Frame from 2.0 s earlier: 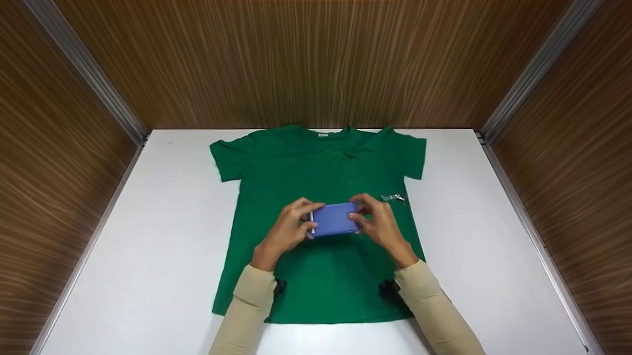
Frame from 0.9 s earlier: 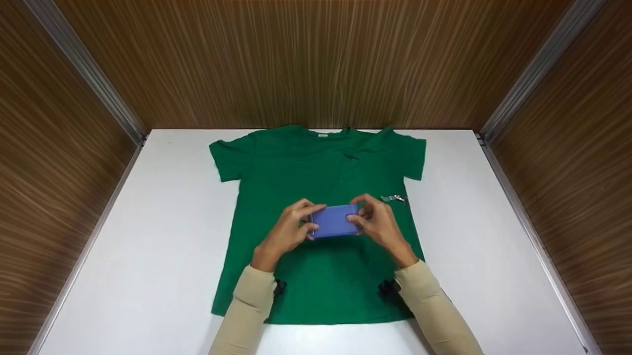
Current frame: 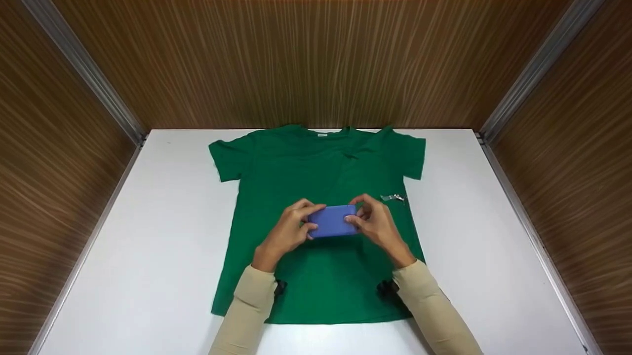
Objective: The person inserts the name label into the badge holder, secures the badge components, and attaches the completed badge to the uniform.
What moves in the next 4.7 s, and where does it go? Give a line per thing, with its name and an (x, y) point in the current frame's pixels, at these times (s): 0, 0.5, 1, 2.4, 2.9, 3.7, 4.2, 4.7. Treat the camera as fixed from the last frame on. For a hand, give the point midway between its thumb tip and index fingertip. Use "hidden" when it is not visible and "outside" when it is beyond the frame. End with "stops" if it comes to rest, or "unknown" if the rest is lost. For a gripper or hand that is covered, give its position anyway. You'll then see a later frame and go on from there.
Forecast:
right hand: (353, 209) (352, 210) (351, 207) (362, 202) (393, 189) stops

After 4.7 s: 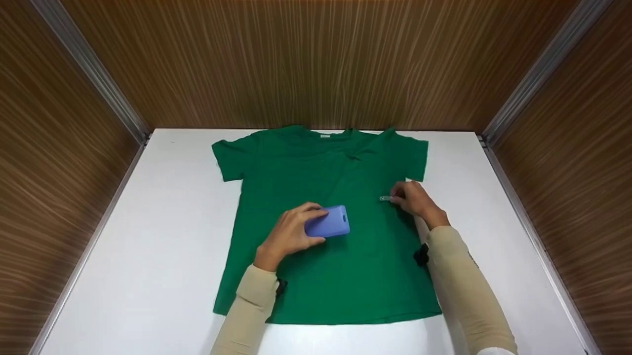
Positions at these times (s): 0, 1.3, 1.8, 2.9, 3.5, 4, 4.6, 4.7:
blue badge holder with name label: (328, 222) (327, 219) (328, 219) (328, 219) (338, 224) (332, 232) (330, 238) (330, 238)
metal badge clip with clear strap: (390, 198) (371, 208) (360, 213) (349, 213) (344, 218) stops
right hand: (396, 196) (374, 206) (361, 212) (353, 212) (348, 217) (343, 221) (338, 222) (338, 221)

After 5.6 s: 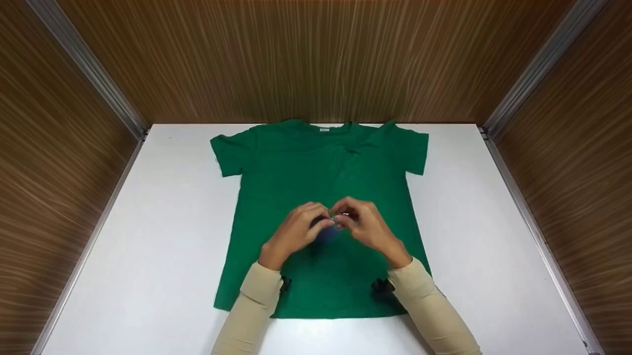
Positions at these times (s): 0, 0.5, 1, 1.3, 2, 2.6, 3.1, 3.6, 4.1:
blue badge holder with name label: (325, 235) (325, 234) (316, 245) (320, 242) (321, 239) (323, 237) (323, 236) (323, 240) (320, 241)

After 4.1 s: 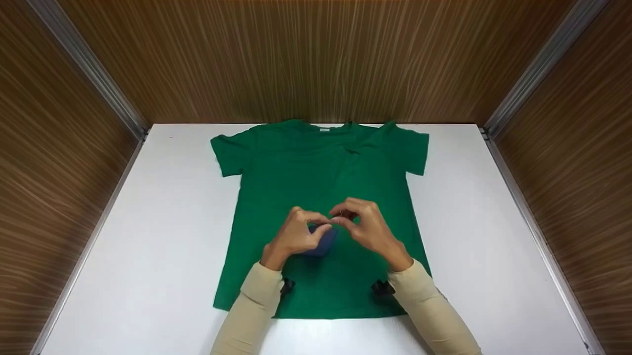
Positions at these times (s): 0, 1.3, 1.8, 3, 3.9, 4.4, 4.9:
blue badge holder with name label: (320, 242) (318, 235) (313, 241) (321, 236) (318, 223) (325, 223) (329, 231)
left hand: (337, 225) (335, 217) (334, 218) (335, 220) (340, 215) stops

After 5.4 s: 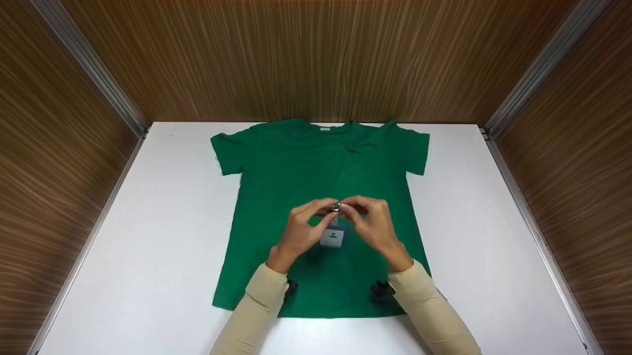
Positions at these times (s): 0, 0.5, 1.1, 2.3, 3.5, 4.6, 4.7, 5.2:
blue badge holder with name label: (333, 237) (336, 240) (334, 239) (334, 238) (333, 232) (328, 205) (329, 203) (330, 198)
metal badge clip with clear strap: (336, 211) (336, 213) (336, 213) (336, 211) (338, 201) (332, 176) stops
left hand: (343, 207) (345, 209) (342, 208) (342, 204) (345, 186) (340, 161) stops
right hand: (345, 204) (346, 203) (344, 204) (344, 203) (349, 190) (373, 155) stops

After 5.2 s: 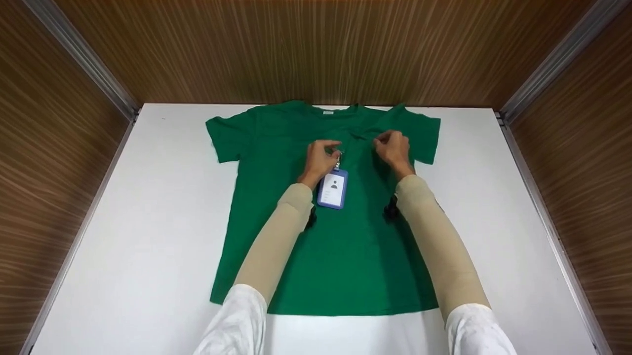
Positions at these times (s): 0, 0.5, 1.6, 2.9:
blue badge holder with name label: (333, 188) (337, 183) (345, 173) (351, 173)
metal badge clip with clear strap: (338, 161) (343, 156) (352, 147) (356, 146)
left hand: (344, 145) (348, 141) (357, 133) (358, 136)

